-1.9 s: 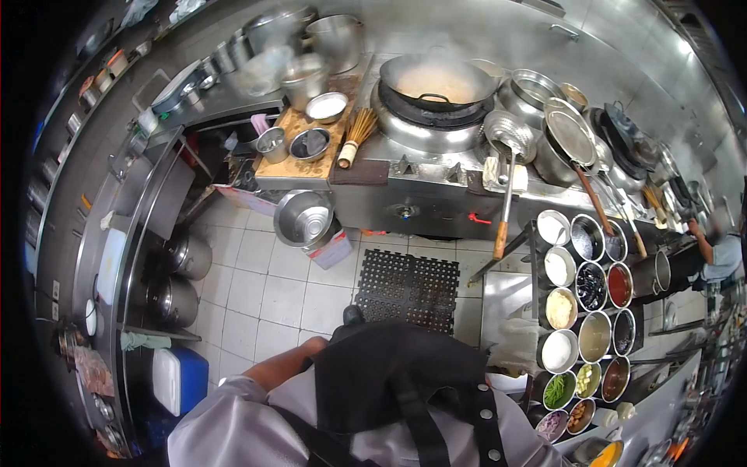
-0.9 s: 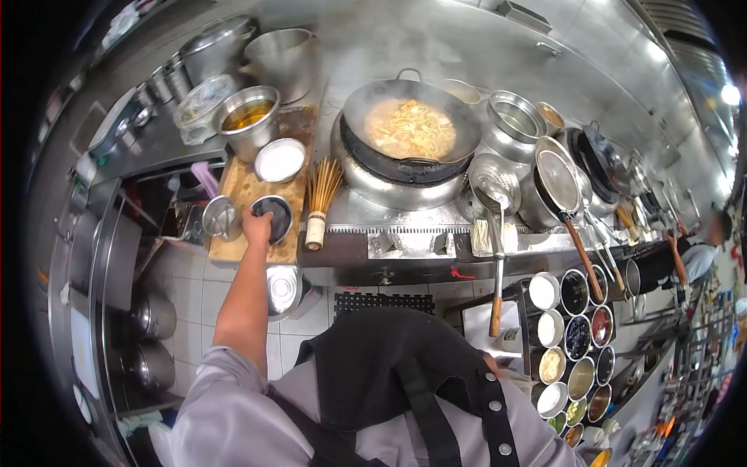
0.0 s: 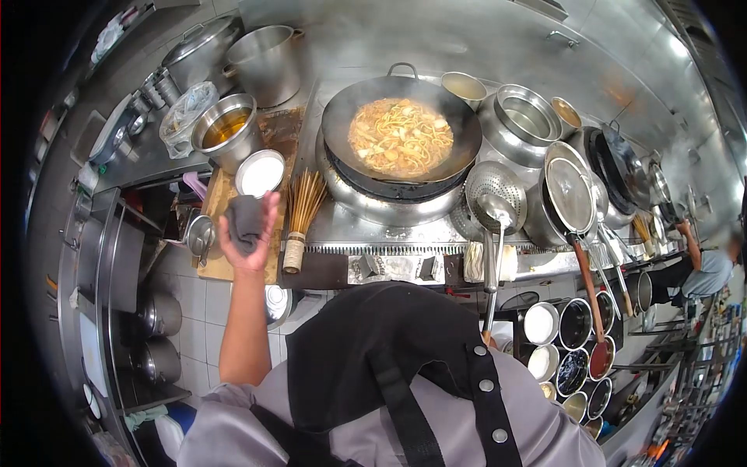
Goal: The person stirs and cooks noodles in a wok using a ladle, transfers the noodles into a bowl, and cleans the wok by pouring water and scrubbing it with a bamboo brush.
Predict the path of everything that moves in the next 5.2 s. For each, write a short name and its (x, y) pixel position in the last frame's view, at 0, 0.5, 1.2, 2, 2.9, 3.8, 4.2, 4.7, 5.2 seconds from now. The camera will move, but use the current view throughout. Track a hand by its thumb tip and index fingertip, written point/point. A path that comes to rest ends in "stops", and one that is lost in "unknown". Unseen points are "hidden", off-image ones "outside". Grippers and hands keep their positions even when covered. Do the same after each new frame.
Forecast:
dark gray cloth: (245, 222) (338, 266) (335, 261) (338, 271) (326, 275) (330, 275) (346, 273) (332, 279) (324, 279)
long steel ladle with wooden handle: (498, 262) (498, 257) (535, 211) (468, 188) (426, 130) (440, 185) (452, 169) (472, 148) (450, 134)
left hand: (224, 212)/(250, 188) (334, 246)/(354, 254) (331, 238)/(351, 244) (333, 245)/(354, 254) (318, 254)/(337, 256) (326, 254)/(343, 256) (343, 253)/(360, 257) (328, 260)/(346, 261) (319, 261)/(337, 262)
right hand: (462, 337)/(464, 335) (480, 332)/(473, 336) (503, 307)/(509, 292) (488, 262)/(489, 237) (439, 171)/(440, 158) (508, 256)/(497, 229) (497, 235)/(495, 209) (478, 201)/(484, 183) (458, 173)/(461, 160)

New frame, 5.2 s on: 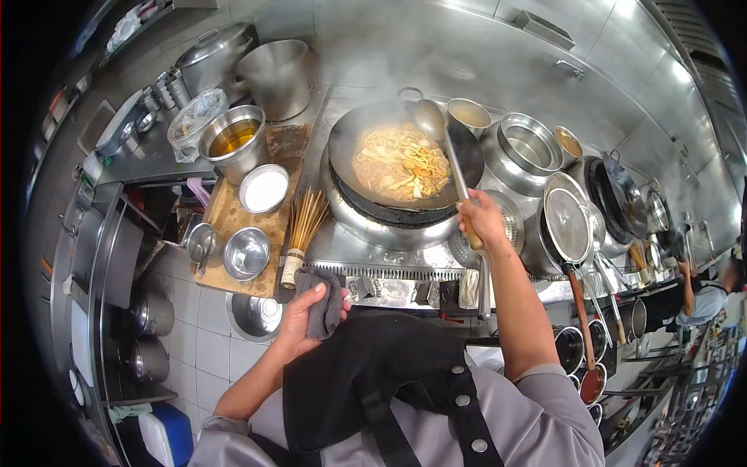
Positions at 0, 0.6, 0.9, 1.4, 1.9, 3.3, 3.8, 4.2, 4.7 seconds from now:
dark gray cloth: (322, 299) (336, 293) (345, 289) (344, 289) (330, 294) (341, 292) (337, 294) stops
long steel ladle with wooden handle: (453, 163) (466, 200) (498, 203) (469, 212) (447, 212) (443, 212) (441, 206) (475, 200) (461, 216)
left hand: (319, 281)/(336, 283) (335, 277)/(353, 280) (349, 275)/(358, 273) (347, 275)/(357, 273) (331, 278)/(342, 276) (345, 278)/(353, 275) (339, 279)/(347, 276) stops
right hand: (459, 202)/(462, 190) (555, 244)/(536, 224) (546, 311)/(547, 279) (504, 287)/(506, 262) (488, 280)/(486, 257) (487, 284)/(481, 255) (473, 265)/(470, 244) (478, 254)/(485, 232) (488, 277)/(489, 257)

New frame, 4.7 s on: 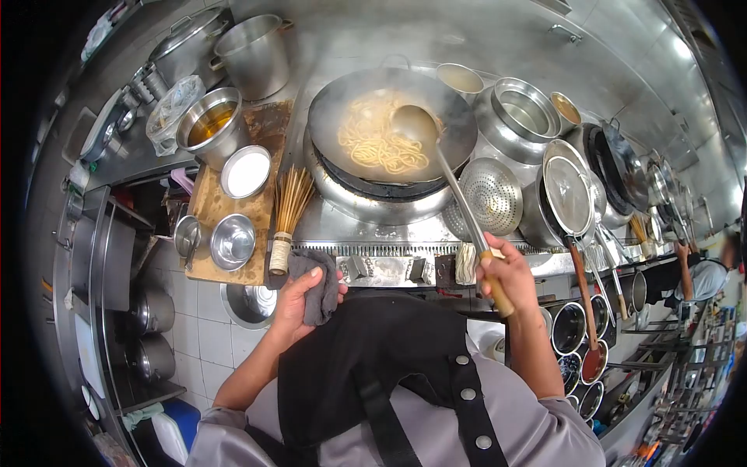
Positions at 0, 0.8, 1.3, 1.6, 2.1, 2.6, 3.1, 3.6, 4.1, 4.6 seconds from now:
dark gray cloth: (319, 284) (315, 285) (308, 287) (314, 287) (314, 285) (325, 284) (338, 283) (329, 281) (318, 282) (319, 284)
long steel ladle with wooden handle: (454, 189) (437, 133) (446, 148) (447, 143) (429, 160) (481, 165) (475, 183) (482, 163) (459, 157) (448, 135)
left hand: (316, 267)/(328, 261) (314, 268)/(327, 263) (306, 272)/(316, 265) (314, 272)/(323, 264) (314, 270)/(327, 266) (328, 270)/(336, 262) (344, 269)/(353, 261) (335, 269)/(340, 259) (325, 270)/(328, 262) (322, 270)/(331, 263)
right hand: (486, 257)/(486, 234) (456, 185)/(458, 168) (482, 205)/(476, 178) (451, 184)/(457, 166) (506, 218)/(490, 193) (547, 243)/(540, 212) (554, 246)/(540, 213) (532, 230)/(527, 204) (459, 221)/(471, 200) (449, 187)/(459, 165)

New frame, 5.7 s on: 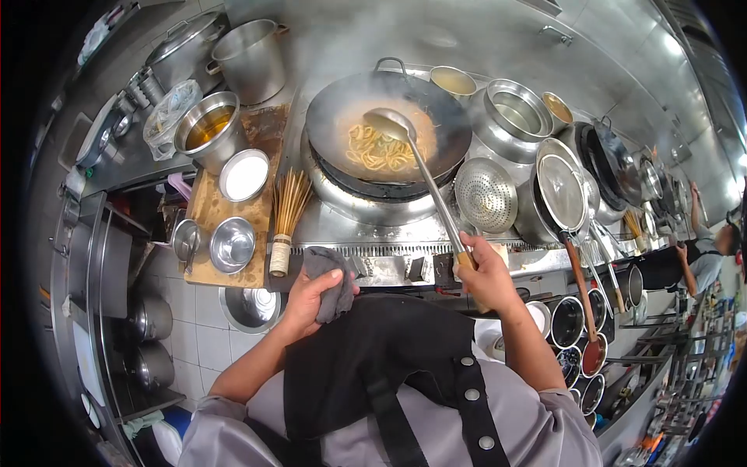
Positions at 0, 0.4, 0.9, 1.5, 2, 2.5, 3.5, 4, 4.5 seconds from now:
dark gray cloth: (333, 281) (330, 282) (331, 283) (316, 284) (334, 277) (320, 283) (313, 283) (331, 276) (332, 276)
long steel ladle with wooden handle: (428, 181) (436, 193) (397, 169) (446, 158) (428, 157) (460, 160) (464, 138) (515, 198) (450, 190)
left hand: (337, 268)/(342, 260) (336, 269)/(336, 260) (338, 271)/(338, 261) (318, 268)/(325, 263) (341, 265)/(343, 258) (326, 271)/(326, 261) (318, 270)/(319, 262) (337, 263)/(342, 258) (338, 264)/(339, 257)
right hand: (458, 265)/(459, 235) (480, 279)/(478, 245) (442, 233)/(438, 205) (471, 227)/(471, 201) (452, 222)/(454, 197) (480, 216)/(483, 197) (505, 236)/(507, 202) (583, 279)/(577, 245) (494, 280)/(492, 247)

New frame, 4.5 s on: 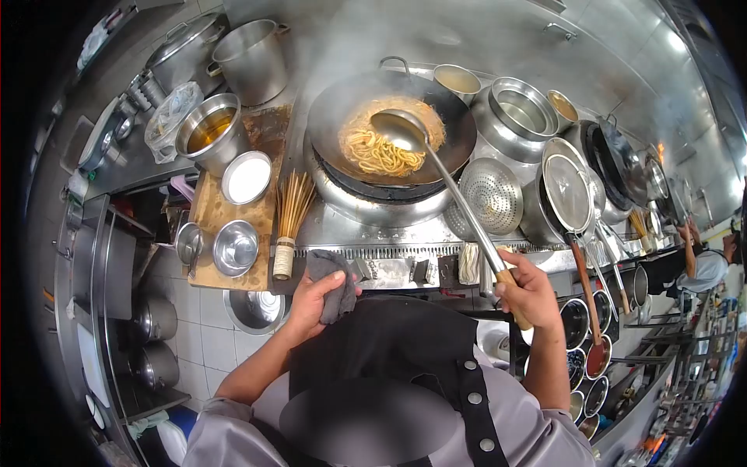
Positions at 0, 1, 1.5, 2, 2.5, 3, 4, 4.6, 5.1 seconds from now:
long steel ladle with wooden handle: (455, 194) (451, 167) (453, 160) (470, 165) (475, 185) (447, 180) (405, 169) (429, 151) (413, 143)
right hand: (500, 286)/(498, 252) (476, 234)/(477, 209) (473, 238)/(474, 210) (476, 224)/(483, 203) (522, 274)/(521, 240) (491, 269)/(492, 238) (439, 228)/(437, 204) (454, 208)/(454, 186) (435, 203)/(438, 179)

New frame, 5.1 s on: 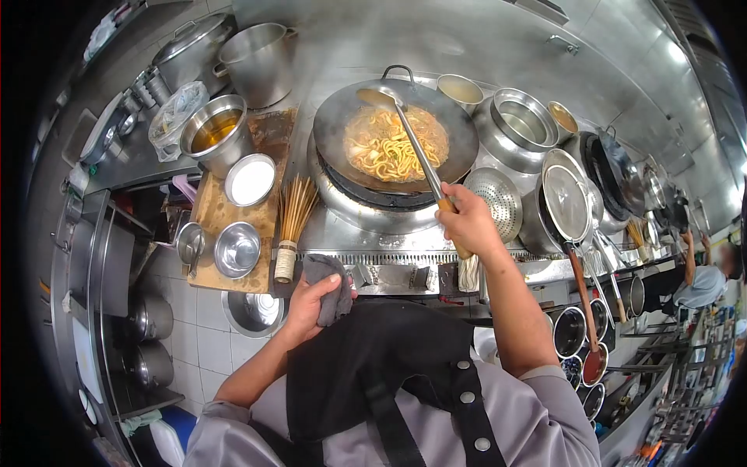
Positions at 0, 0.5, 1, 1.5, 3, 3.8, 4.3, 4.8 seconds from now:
dark gray cloth: (331, 286) (331, 287) (336, 288) (331, 287) (332, 290) (323, 286) (321, 288) (374, 290)
long steel ladle with wooden handle: (419, 152) (444, 155) (422, 165) (452, 170) (473, 177) (454, 215) (455, 210) (509, 253)
left hand: (336, 274)/(339, 267) (337, 276)/(338, 268) (341, 275)/(345, 268) (336, 274)/(342, 269) (340, 276)/(343, 271) (316, 263)/(334, 263) (323, 271)/(333, 268) (377, 269)/(378, 265)
right hand: (439, 210)/(442, 188) (465, 204)/(467, 184) (449, 224)/(448, 201) (472, 235)/(475, 211) (480, 280)/(489, 249) (436, 307)/(440, 296) (435, 304)/(439, 294) (491, 328)/(504, 311)

